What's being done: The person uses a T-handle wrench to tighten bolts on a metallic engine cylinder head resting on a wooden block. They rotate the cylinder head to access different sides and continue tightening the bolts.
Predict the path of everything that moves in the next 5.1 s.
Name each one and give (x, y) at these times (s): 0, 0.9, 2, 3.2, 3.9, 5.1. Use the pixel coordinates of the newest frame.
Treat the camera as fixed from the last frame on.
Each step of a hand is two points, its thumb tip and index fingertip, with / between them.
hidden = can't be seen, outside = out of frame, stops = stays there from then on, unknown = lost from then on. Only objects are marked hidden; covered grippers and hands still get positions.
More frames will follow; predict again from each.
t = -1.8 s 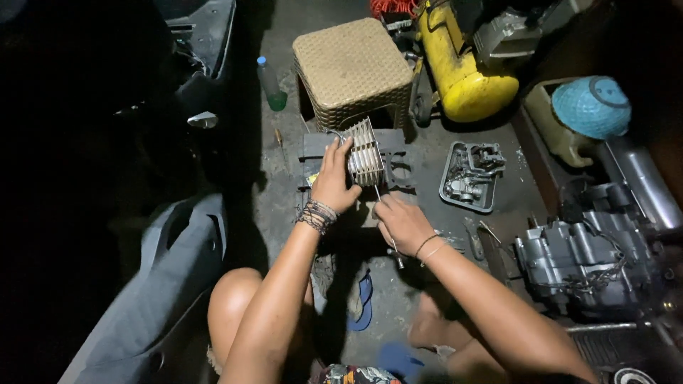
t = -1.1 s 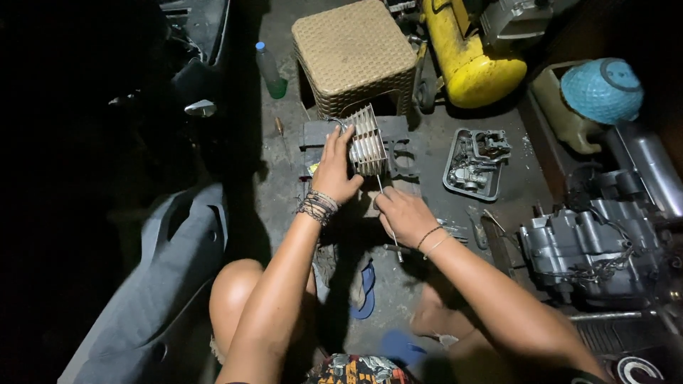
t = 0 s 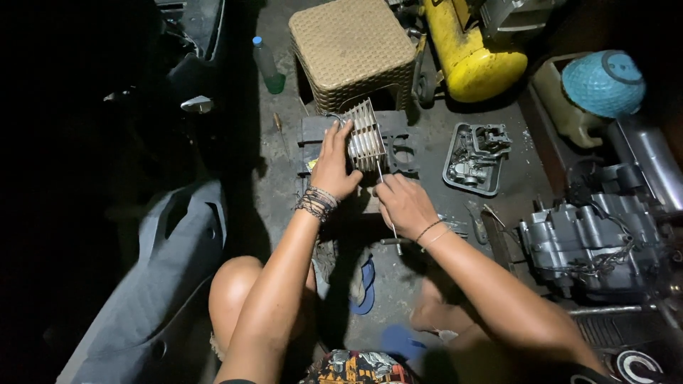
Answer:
right hand: (381, 199)/(383, 197) (380, 196)/(384, 191) (382, 197)/(385, 194) (381, 198)/(385, 194) (380, 197)/(383, 193) (389, 212)/(385, 201)

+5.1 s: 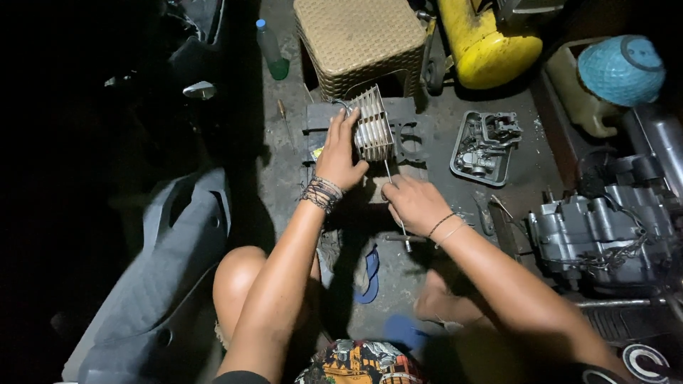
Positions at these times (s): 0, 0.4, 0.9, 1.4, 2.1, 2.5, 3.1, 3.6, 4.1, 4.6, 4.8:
metal T-handle wrench: (397, 207) (399, 200) (397, 194) (395, 198) (395, 196) (396, 195) (403, 201) (401, 197) (399, 193) (405, 192) (409, 200)
right hand: (393, 202)/(389, 191) (393, 193)/(393, 193) (389, 184)/(391, 188) (386, 186)/(389, 193) (384, 184)/(387, 189) (385, 183)/(389, 191) (395, 194)/(398, 203) (391, 185)/(397, 197) (386, 178)/(393, 188) (386, 168)/(380, 182) (389, 184)/(394, 197)

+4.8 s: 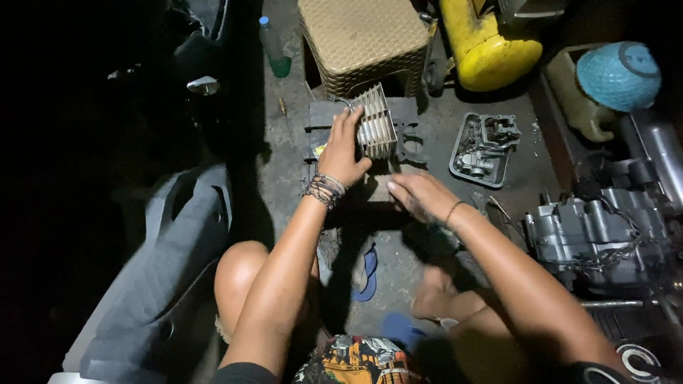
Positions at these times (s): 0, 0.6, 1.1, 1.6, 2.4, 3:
right hand: (392, 183)/(396, 196) (397, 192)/(390, 179) (390, 185)/(386, 177) (386, 179)/(394, 188) (390, 189)/(393, 187) (389, 195)/(395, 200)

